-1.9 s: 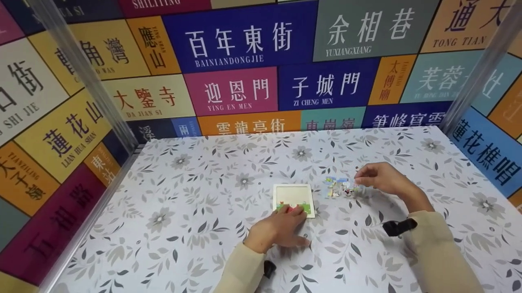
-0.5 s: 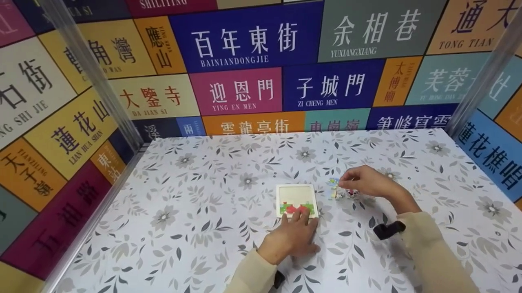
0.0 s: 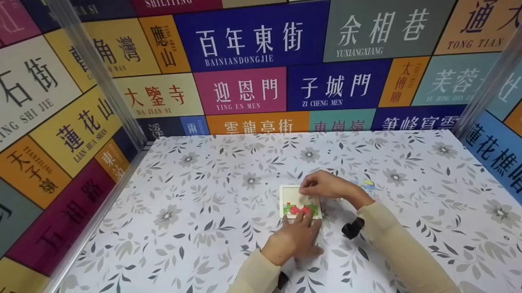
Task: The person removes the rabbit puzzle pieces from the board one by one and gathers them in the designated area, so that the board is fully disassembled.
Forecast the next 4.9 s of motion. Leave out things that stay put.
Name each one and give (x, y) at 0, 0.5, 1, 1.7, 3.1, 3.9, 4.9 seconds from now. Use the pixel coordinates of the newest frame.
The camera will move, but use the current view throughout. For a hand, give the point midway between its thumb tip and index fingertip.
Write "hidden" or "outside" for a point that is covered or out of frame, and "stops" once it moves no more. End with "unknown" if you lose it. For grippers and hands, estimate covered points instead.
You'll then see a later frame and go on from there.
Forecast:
green puzzle piece with red marks: (288, 208) (288, 208) (289, 208) (294, 198) (341, 212) stops
right hand: (306, 189) (296, 197) (295, 199) (299, 186) (344, 199) (323, 194) (301, 201)

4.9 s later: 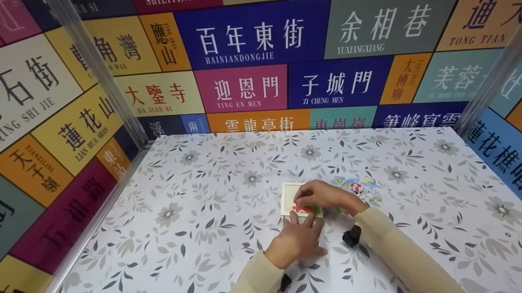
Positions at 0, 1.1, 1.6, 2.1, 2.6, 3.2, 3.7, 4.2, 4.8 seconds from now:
red puzzle piece: (301, 208) (326, 196) (363, 204) (361, 209) stops
left hand: (330, 231) (330, 233) (331, 234) (331, 234) (331, 233) (312, 219) (297, 215) (294, 212) (293, 208)
right hand: (302, 199) (327, 186) (362, 195) (359, 201) (352, 195) (327, 193) (320, 197) (321, 203) (323, 201)

